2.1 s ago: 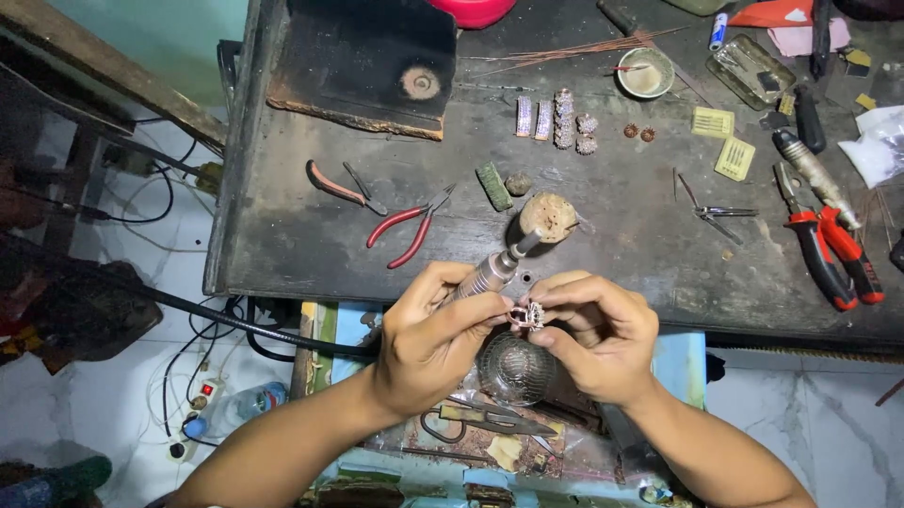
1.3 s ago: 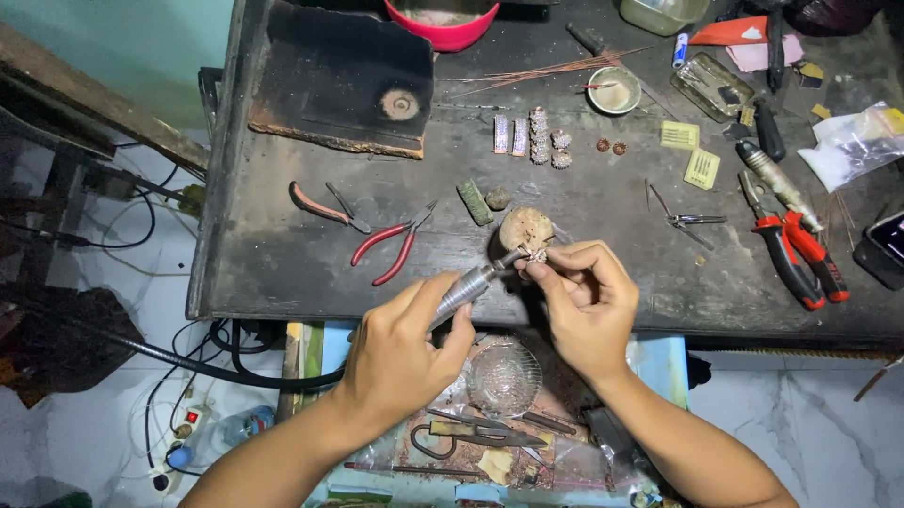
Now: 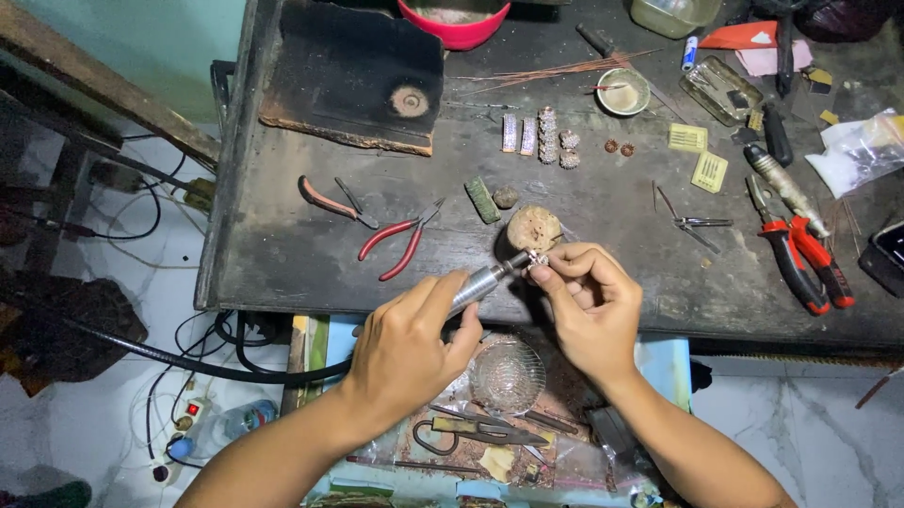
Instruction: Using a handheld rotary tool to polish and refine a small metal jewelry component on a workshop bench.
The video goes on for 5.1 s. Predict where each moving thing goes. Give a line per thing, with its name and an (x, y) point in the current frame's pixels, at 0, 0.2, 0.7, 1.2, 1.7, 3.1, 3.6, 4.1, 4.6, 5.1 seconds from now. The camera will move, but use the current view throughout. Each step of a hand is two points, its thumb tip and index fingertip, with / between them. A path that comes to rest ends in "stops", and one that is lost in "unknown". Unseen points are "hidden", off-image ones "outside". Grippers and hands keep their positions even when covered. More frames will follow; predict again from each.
silver rotary tool handpiece: (473, 288) (473, 286) (472, 287) (448, 272) (449, 261) (475, 294) stops
ornate metal ring: (538, 257) (536, 258) (537, 258) (547, 268) (559, 275) (536, 266) stops
left hand: (471, 310)/(468, 274) (473, 303)/(469, 278) (472, 307)/(468, 281) (452, 288)/(451, 261) (456, 274)/(451, 248) (491, 306)/(486, 258) (490, 307)/(487, 257) (492, 310)/(485, 262) (485, 307)/(486, 275) (485, 307)/(484, 276)
right hand: (539, 270)/(555, 283) (539, 262)/(555, 279) (542, 264)/(555, 280) (564, 269)/(567, 246) (568, 281)/(573, 260) (533, 275)/(549, 253) stops

